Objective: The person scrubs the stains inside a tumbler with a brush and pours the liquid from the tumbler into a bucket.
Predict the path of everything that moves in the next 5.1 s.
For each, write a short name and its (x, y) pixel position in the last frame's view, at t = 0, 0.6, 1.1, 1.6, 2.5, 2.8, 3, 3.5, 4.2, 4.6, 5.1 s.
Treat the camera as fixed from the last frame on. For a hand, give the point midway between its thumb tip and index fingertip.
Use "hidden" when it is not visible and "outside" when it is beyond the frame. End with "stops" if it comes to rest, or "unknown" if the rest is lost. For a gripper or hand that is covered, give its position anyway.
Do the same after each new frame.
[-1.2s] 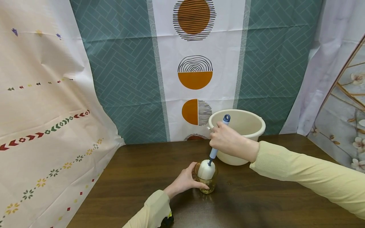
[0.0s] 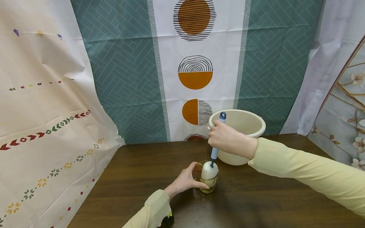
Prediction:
blue-handled sponge brush: (215, 151) (213, 151) (212, 150) (214, 147) (217, 147) (217, 149) (216, 150) (215, 150) (216, 147) (218, 145) (219, 145)
right hand: (215, 141) (214, 140) (215, 139) (217, 137) (220, 138) (219, 139) (218, 140) (217, 139) (220, 139) (223, 138) (226, 137)

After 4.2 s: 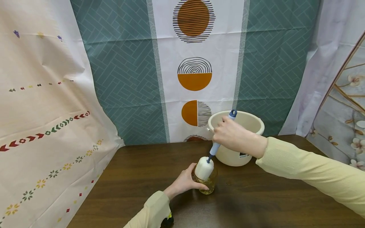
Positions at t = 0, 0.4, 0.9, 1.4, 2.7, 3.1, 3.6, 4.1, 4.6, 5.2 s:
blue-handled sponge brush: (215, 148) (217, 146) (218, 146) (220, 146) (219, 151) (217, 154) (216, 156) stops
right hand: (219, 140) (222, 139) (225, 138) (225, 138) (223, 141) (220, 144) (218, 146) stops

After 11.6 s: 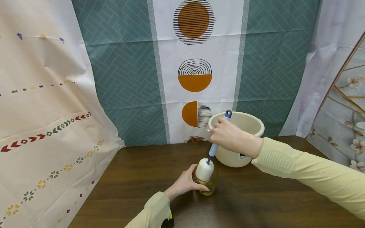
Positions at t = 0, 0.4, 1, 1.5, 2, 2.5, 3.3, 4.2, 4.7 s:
blue-handled sponge brush: (214, 149) (216, 147) (217, 147) (220, 147) (222, 148) (224, 149) (236, 152) (243, 162) (246, 160)
right hand: (216, 140) (219, 138) (222, 139) (224, 138) (227, 140) (231, 144) (243, 152) (248, 165) (251, 165)

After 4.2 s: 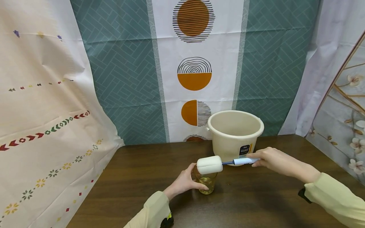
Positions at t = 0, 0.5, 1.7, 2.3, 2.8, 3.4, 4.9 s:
blue-handled sponge brush: (242, 161) (245, 159) (270, 174) (266, 180) (267, 181) (267, 182) (268, 185)
right hand: (247, 164) (251, 164) (276, 178) (273, 183) (273, 184) (272, 185) (269, 131)

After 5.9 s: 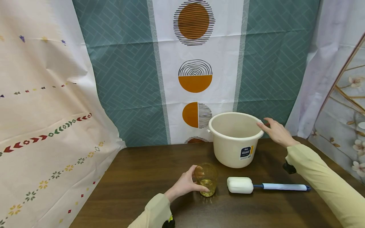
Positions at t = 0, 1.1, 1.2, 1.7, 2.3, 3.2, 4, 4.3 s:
amber glass tumbler: (206, 181) (206, 180) (207, 181) (206, 178) (203, 166) (196, 135) (198, 124) (198, 125)
left hand: (203, 179) (204, 180) (204, 180) (204, 177) (201, 165) (195, 131) (195, 120) (195, 122)

